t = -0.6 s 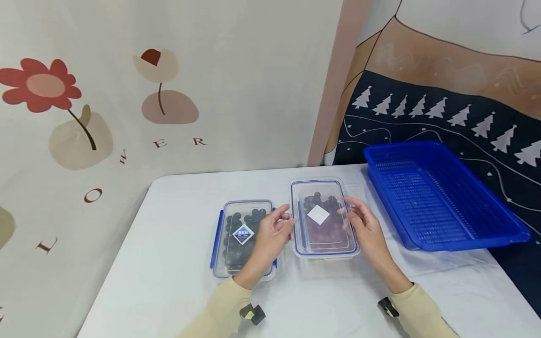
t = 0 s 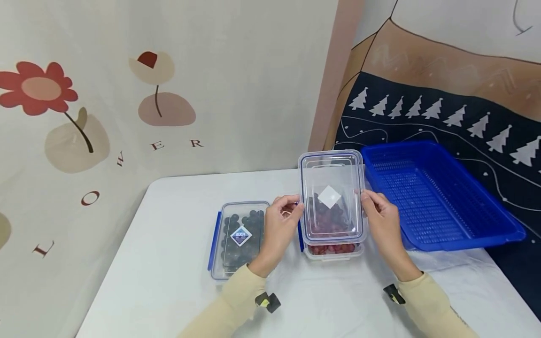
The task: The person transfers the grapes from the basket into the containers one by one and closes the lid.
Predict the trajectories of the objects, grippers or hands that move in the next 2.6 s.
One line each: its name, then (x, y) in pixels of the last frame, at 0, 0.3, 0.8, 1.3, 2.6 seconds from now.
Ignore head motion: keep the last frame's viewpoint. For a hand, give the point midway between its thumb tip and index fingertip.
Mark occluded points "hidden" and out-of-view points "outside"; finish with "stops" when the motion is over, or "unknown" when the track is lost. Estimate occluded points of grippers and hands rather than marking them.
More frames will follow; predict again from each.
clear plastic lid with blue seal and diamond label: (332, 196) (340, 188) (334, 211) (328, 217) (329, 220)
left hand: (295, 202) (297, 195) (300, 207) (300, 221) (299, 225)
right hand: (354, 192) (358, 194) (360, 206) (345, 215) (344, 229)

